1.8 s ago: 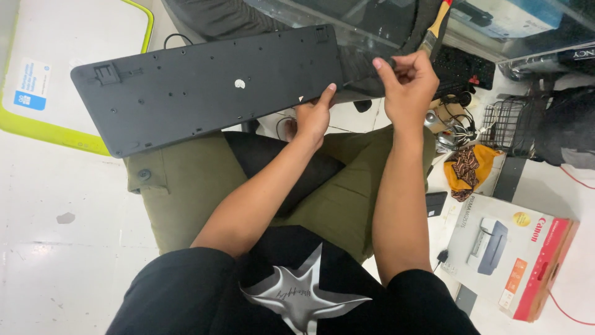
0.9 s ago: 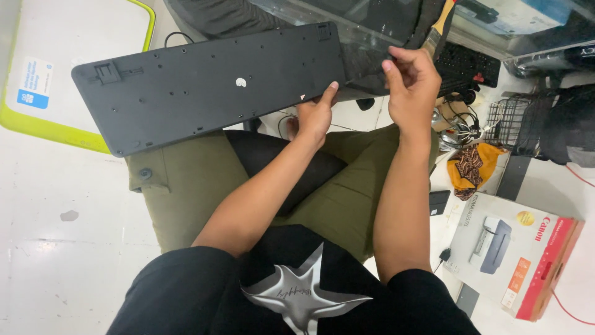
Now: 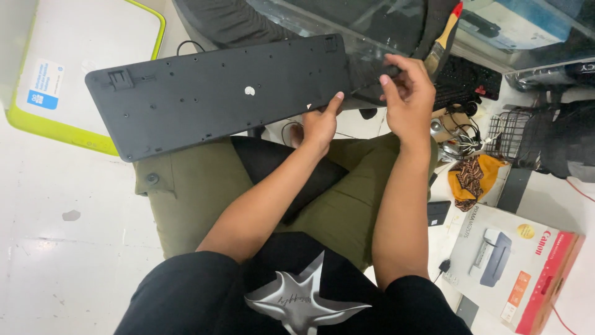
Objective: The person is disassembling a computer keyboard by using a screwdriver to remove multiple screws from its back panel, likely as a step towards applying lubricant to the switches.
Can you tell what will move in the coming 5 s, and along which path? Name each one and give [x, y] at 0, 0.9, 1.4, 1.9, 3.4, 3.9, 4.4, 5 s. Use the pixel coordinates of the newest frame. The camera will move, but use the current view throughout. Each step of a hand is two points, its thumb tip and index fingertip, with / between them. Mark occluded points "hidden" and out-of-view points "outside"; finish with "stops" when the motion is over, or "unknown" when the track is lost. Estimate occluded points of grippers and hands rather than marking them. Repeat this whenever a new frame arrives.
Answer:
black keyboard with back panel up: [222, 95] [229, 105] [228, 108] [229, 105] [225, 98] stops
black-handled screwdriver: [381, 75] outside outside outside [359, 38] [370, 54] stops
right hand: [384, 75]/[386, 58] outside outside outside [339, 37]/[339, 25] [348, 59]/[350, 47] [350, 67]/[353, 49] [347, 65]/[349, 50]

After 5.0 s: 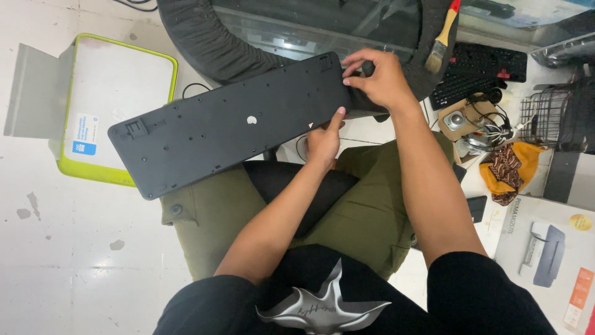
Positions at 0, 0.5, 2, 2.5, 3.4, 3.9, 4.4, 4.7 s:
black-handled screwdriver: [364, 70] [365, 72] [373, 56] [366, 55] [365, 58] stops
right hand: [343, 80]/[343, 65] [346, 81]/[346, 62] [373, 47]/[381, 28] [371, 46]/[380, 30] [373, 45]/[369, 33] [372, 43]/[379, 40] [364, 45]/[374, 41] [370, 48]/[367, 37]

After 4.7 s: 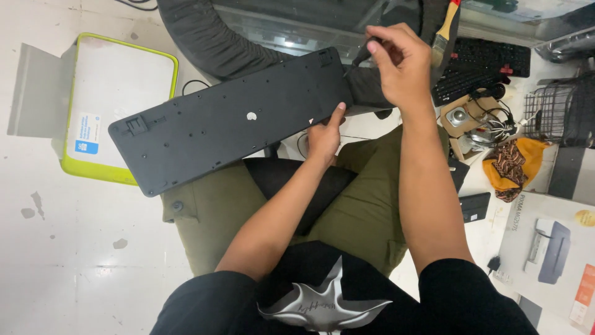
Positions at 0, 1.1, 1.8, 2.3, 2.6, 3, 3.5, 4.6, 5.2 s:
left hand: [343, 104]/[330, 107] [343, 105]/[329, 105] [344, 105]/[331, 108] [343, 105]/[337, 113] [344, 105]/[341, 114] [343, 104]/[328, 106] stops
right hand: [371, 42]/[368, 32] [377, 46]/[371, 32] [378, 51]/[372, 38] [369, 54]/[366, 41] [371, 49]/[385, 47] [375, 52]/[368, 42] [375, 45]/[374, 43] [367, 47]/[389, 52] [362, 45]/[383, 46]

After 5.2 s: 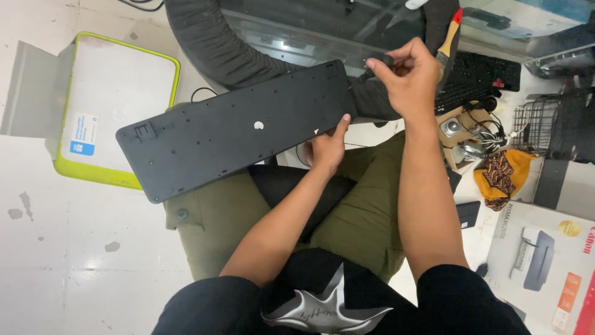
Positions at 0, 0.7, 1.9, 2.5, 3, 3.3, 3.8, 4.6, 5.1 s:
black keyboard with back panel up: [238, 130] [240, 131] [247, 139] [257, 143] [251, 141] [245, 136] [246, 132] [243, 126] [243, 126]
black-handled screwdriver: [370, 72] [369, 70] outside outside [340, 0] [365, 50] [365, 59] [343, 88] [338, 98]
left hand: [347, 116]/[331, 120] [345, 117]/[332, 117] [346, 121]/[335, 118] [347, 120]/[336, 120] [345, 120]/[334, 117] [347, 118]/[336, 115] [352, 118]/[347, 117] [326, 115]/[308, 116] [316, 121]/[296, 119]
right hand: [369, 60]/[389, 62] [378, 63]/[375, 49] outside outside outside [348, 48]/[349, 46] [352, 63]/[352, 62] [331, 95]/[329, 92] [329, 101]/[327, 98]

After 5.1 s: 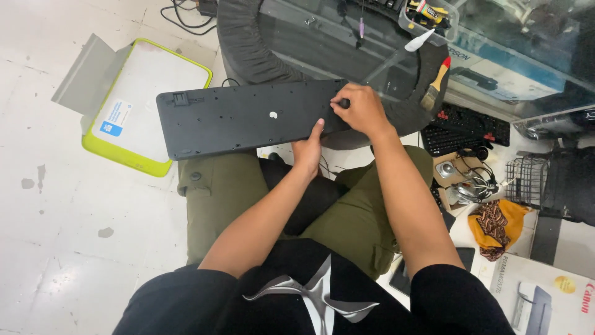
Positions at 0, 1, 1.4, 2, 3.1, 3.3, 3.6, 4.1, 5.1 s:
black-handled screwdriver: [342, 103] [343, 105] [347, 99] [351, 77] [347, 76] [346, 78] [349, 77] [350, 78] [351, 82]
left hand: [321, 120]/[304, 121] [325, 121]/[306, 123] [323, 120]/[307, 122] [326, 117]/[316, 121] stops
right hand: [334, 105]/[333, 102] [334, 105]/[332, 102] [337, 104]/[334, 94] [353, 67]/[359, 58] [351, 67]/[347, 55] [353, 71]/[351, 58] [356, 69]/[356, 63] [359, 71]/[360, 67] [358, 70]/[363, 67]

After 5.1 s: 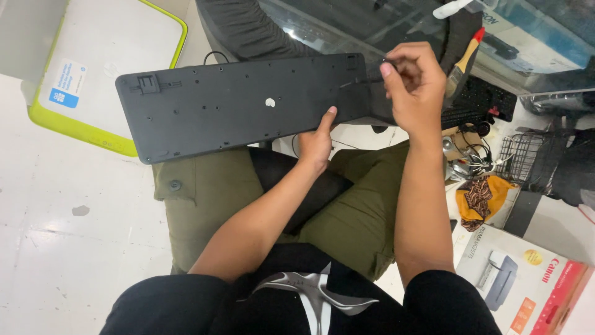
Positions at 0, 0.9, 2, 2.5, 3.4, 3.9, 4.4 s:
black-handled screwdriver: [373, 77] [384, 71] [356, 88] [355, 84] [351, 86] [348, 87] [379, 72]
right hand: [384, 64]/[390, 59] [383, 62]/[392, 50] [342, 94]/[344, 88] [345, 92]/[346, 89] [333, 95]/[338, 89] [332, 95]/[336, 89] [380, 77]/[368, 61]

